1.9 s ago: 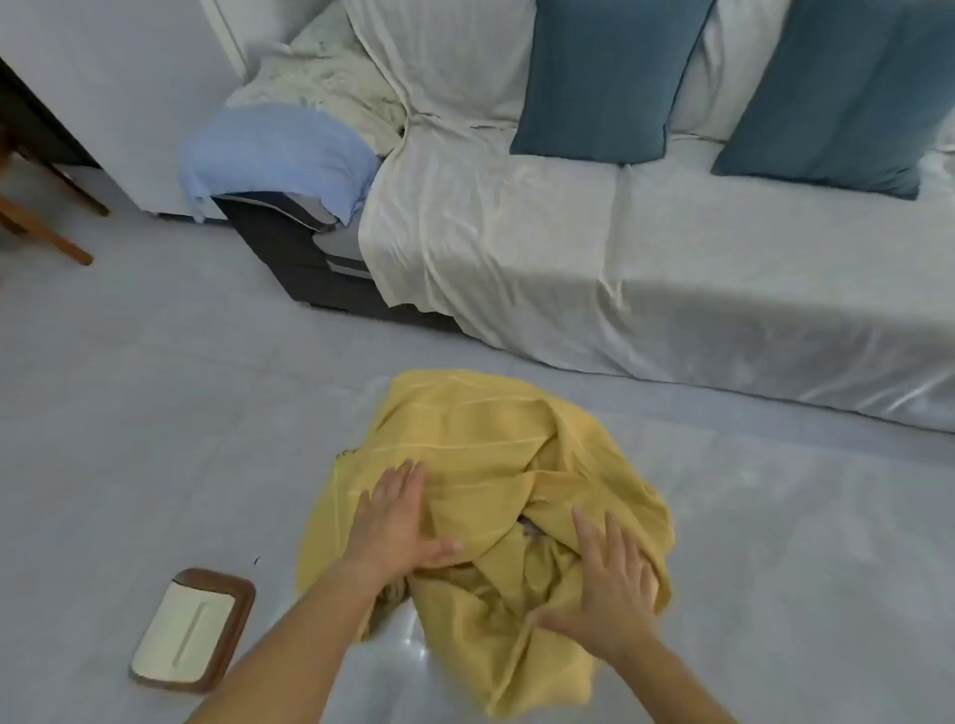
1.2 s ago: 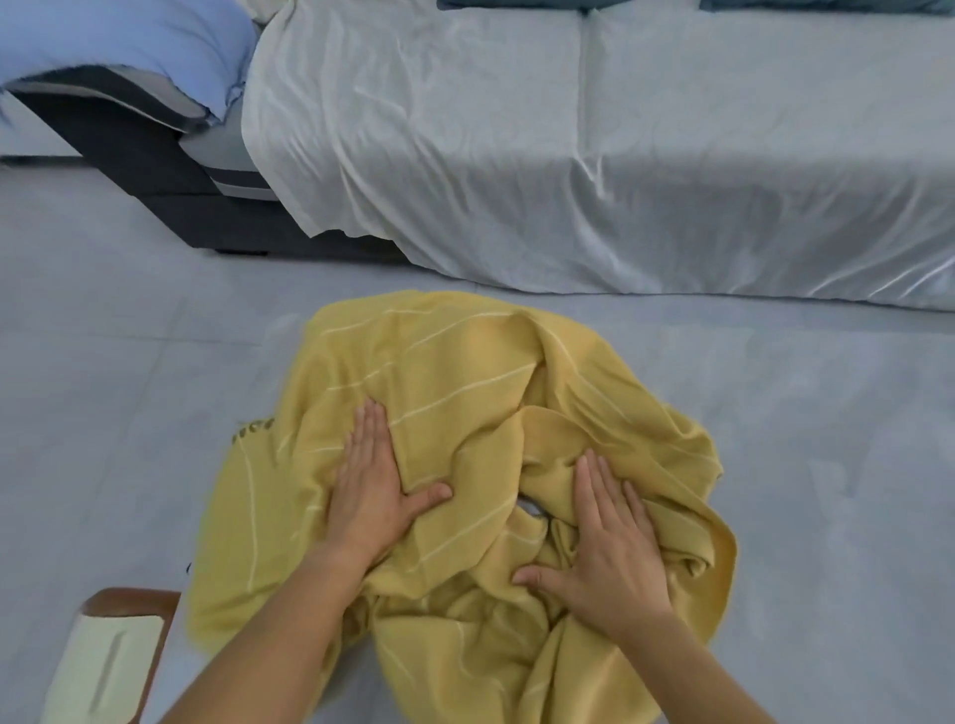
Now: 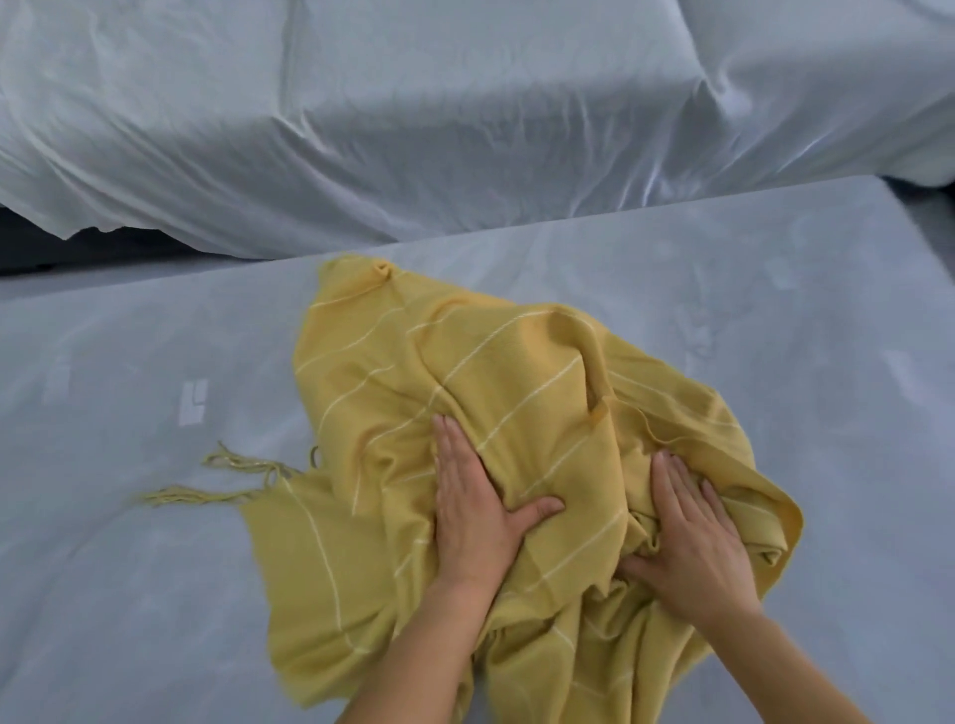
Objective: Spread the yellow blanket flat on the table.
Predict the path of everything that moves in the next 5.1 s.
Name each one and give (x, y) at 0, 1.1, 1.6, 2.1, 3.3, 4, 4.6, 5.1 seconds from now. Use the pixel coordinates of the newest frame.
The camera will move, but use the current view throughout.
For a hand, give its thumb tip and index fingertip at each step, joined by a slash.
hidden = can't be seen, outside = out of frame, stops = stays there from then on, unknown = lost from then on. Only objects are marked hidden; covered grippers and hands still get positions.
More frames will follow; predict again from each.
yellow striped blanket: (515, 485) (571, 489) (576, 516) (579, 509) (483, 560) (488, 598) (445, 621) (338, 703)
left hand: (571, 501)/(439, 418) (598, 512)/(499, 451) (558, 548)/(471, 474) (398, 567)/(338, 492) (198, 627)/(204, 643) (340, 649)/(396, 597) (202, 644)/(218, 648) outside
right hand: (602, 542)/(657, 457) (632, 548)/(635, 440) (677, 589)/(708, 472) outside/(443, 598) (207, 623)/(282, 542) outside/(286, 687) (301, 680)/(257, 630) (187, 717)/(36, 700)

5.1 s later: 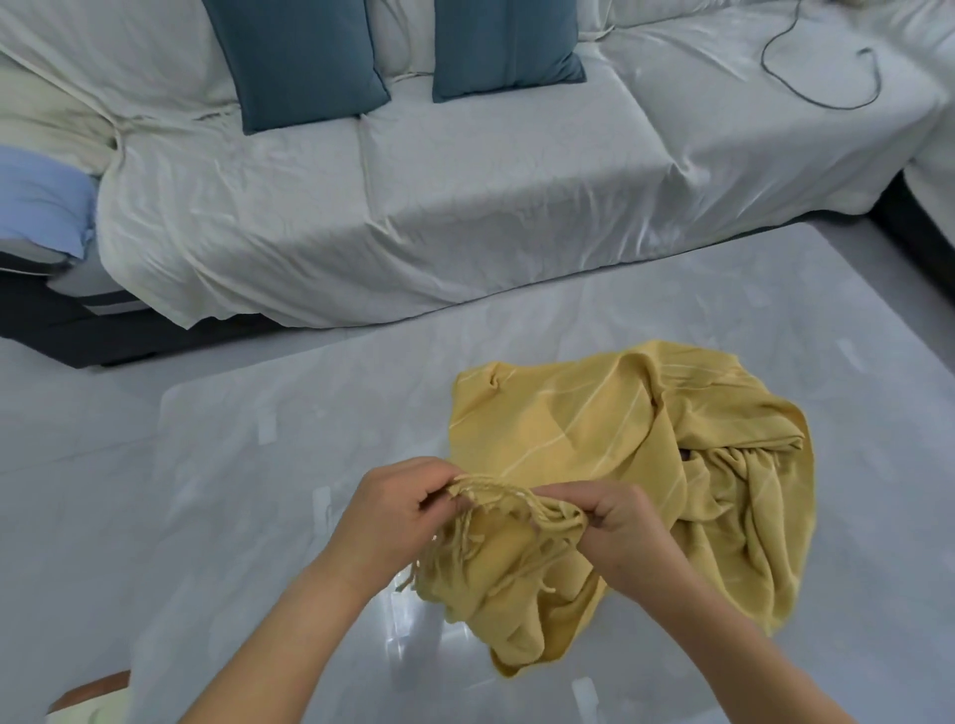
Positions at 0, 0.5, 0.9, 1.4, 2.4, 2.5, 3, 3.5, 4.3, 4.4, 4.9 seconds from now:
yellow striped blanket: (634, 470) (610, 480) (571, 486) (545, 492) (492, 509) (473, 514) (429, 536) (435, 527) (440, 520) (445, 520) (443, 533)
left hand: (478, 493)/(474, 482) (345, 539)/(348, 546) (398, 541)/(368, 492) (413, 561)/(376, 527) (343, 585)/(311, 539) (303, 599)/(266, 557) (295, 583)/(274, 538) (285, 560)/(266, 518) (297, 572)/(277, 525) (291, 572)/(269, 525) (272, 596)/(240, 541)
right hand: (543, 519)/(515, 491) (467, 560)/(451, 532) (402, 546)/(413, 482) (429, 542)/(446, 477) (421, 536)/(447, 463) (400, 535)/(423, 462) (373, 558)/(395, 483) (409, 549)/(424, 485) (455, 530)/(459, 494) (473, 536)/(478, 503) (440, 539)/(455, 485)

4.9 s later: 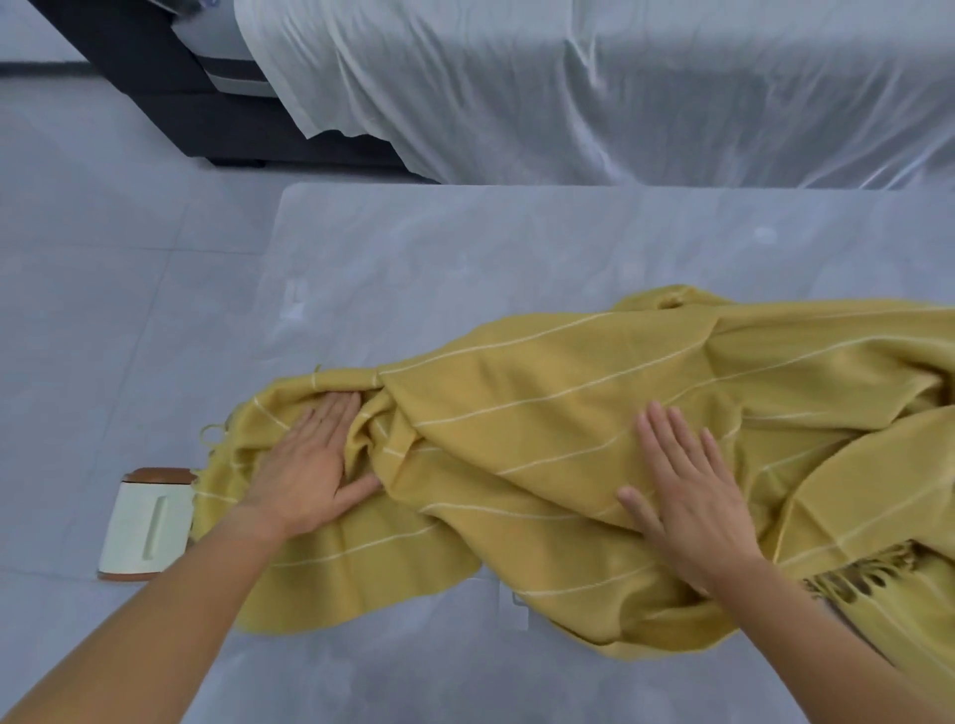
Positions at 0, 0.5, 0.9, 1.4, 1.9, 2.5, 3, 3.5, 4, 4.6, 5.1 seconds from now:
yellow striped blanket: (619, 470) (575, 470) (598, 473) (557, 468) (547, 465) (531, 473) (511, 465) (504, 475) (492, 468) (444, 448) (432, 412)
left hand: (385, 468)/(351, 390) (376, 369)/(360, 310) (400, 375)/(395, 379) (267, 308)/(267, 325) (373, 341)/(359, 363) (359, 368)/(357, 370) (238, 289)/(243, 296) (350, 315)/(336, 288) (378, 364)/(321, 298) (308, 310)/(285, 301) (318, 244)/(287, 282)
right hand: (616, 477)/(641, 414) (535, 344)/(545, 318) (563, 363)/(566, 367) (603, 371)/(604, 367) (472, 355)/(491, 313) (473, 388)/(494, 370) (518, 369)/(536, 379) (482, 414)/(492, 407) (443, 319)/(457, 290) (331, 333)/(352, 336) (312, 261)/(332, 290)

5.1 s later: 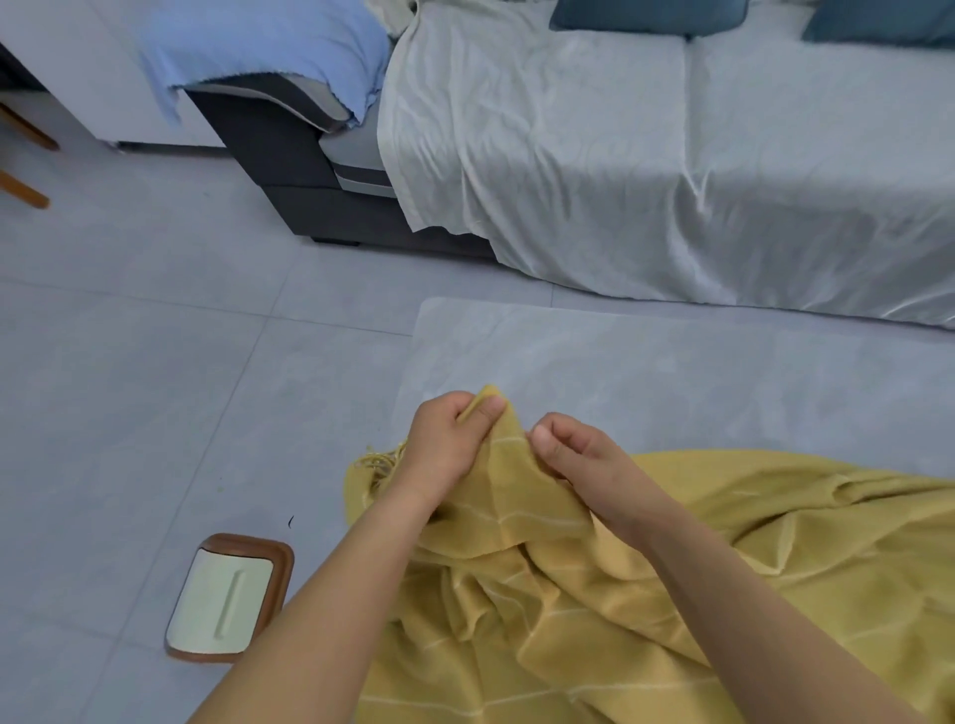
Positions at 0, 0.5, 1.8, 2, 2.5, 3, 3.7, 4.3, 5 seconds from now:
yellow striped blanket: (634, 597) (659, 580) (682, 453) (665, 436) (657, 448) (645, 473) (679, 573) (662, 573) (629, 614)
left hand: (502, 394)/(475, 432) (479, 323)/(464, 358) (436, 315)/(412, 320) (418, 294)/(400, 298) (506, 323)/(465, 296) (548, 405)/(507, 356) outside/(447, 695) (441, 720)/(460, 669) outside/(394, 716)
right hand: (522, 430)/(535, 457) (573, 441)/(619, 428) (897, 273)/outside (870, 303)/(924, 324) (734, 342)/(765, 323) (623, 419)/(636, 362) outside outside/(537, 669) outside/(552, 708)

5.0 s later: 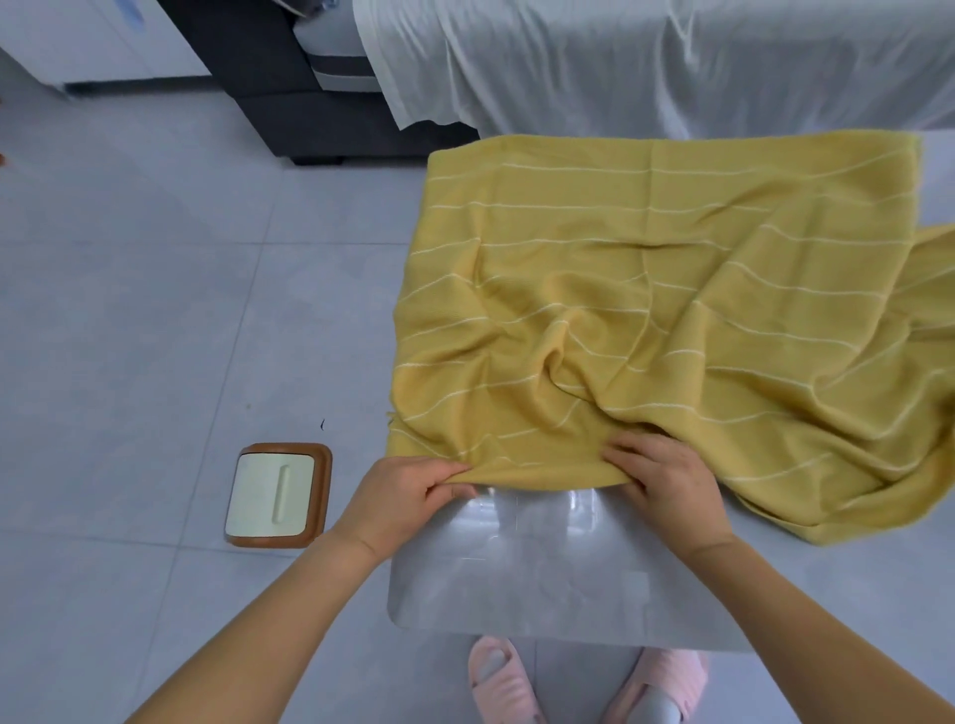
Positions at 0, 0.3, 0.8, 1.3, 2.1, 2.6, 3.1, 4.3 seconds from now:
yellow striped blanket: (671, 328) (696, 332) (667, 346) (673, 367) (794, 380) outside outside outside
left hand: (471, 486)/(474, 465) (414, 501)/(421, 484) (475, 563)/(437, 475) (497, 649)/(409, 539) (625, 539)/(543, 445) outside outside outside
right hand: (615, 469)/(606, 454) (591, 511)/(574, 490) (581, 586)/(603, 503) outside/(609, 611) (828, 650)/(842, 577) outside outside outside

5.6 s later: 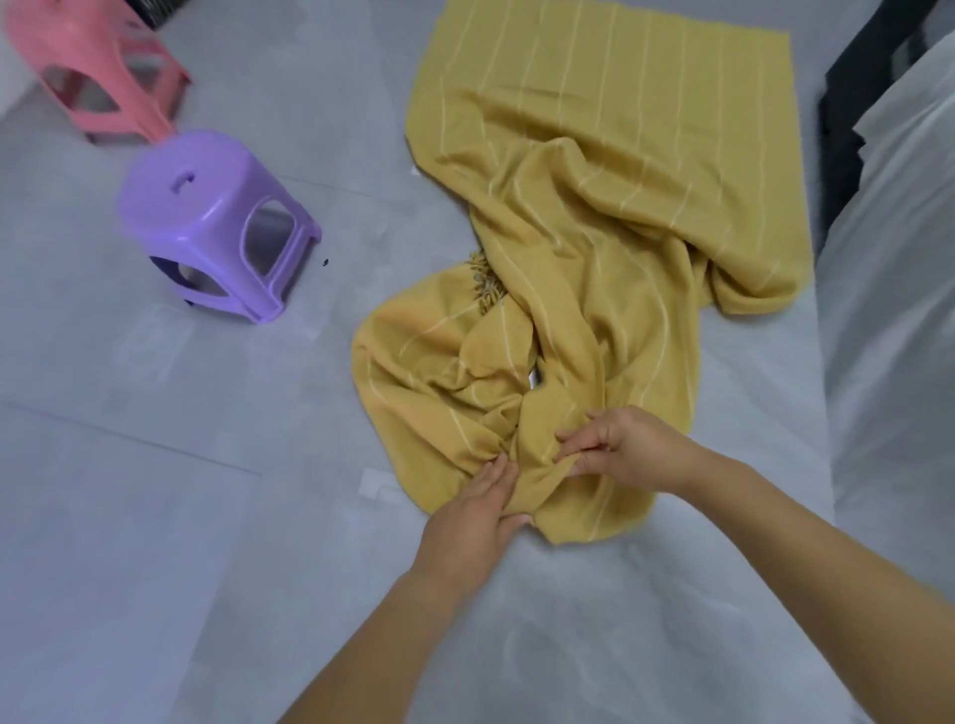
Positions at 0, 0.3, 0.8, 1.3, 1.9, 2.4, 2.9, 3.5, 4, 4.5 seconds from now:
yellow striped blanket: (582, 254) (586, 241) (552, 202) (405, 233) (445, 236) (451, 245) (456, 259) (544, 259) (569, 293) (626, 281)
left hand: (531, 508)/(520, 447) (472, 448)/(476, 396) (301, 439)/(295, 465) outside/(44, 549) (234, 526)/(237, 469) (120, 544)/(166, 478) (70, 718)/outside (401, 581)/(347, 499) (602, 480)/(599, 425) (572, 592)/(575, 509)
right hand: (564, 468)/(547, 463) (531, 427)/(532, 426) (379, 367)/(363, 348) (80, 533)/(40, 459) (127, 465)/(64, 459) (203, 434)/(126, 398) (257, 452)/(218, 404) (584, 527)/(623, 435) (684, 535)/(691, 458) (688, 427)/(710, 390)

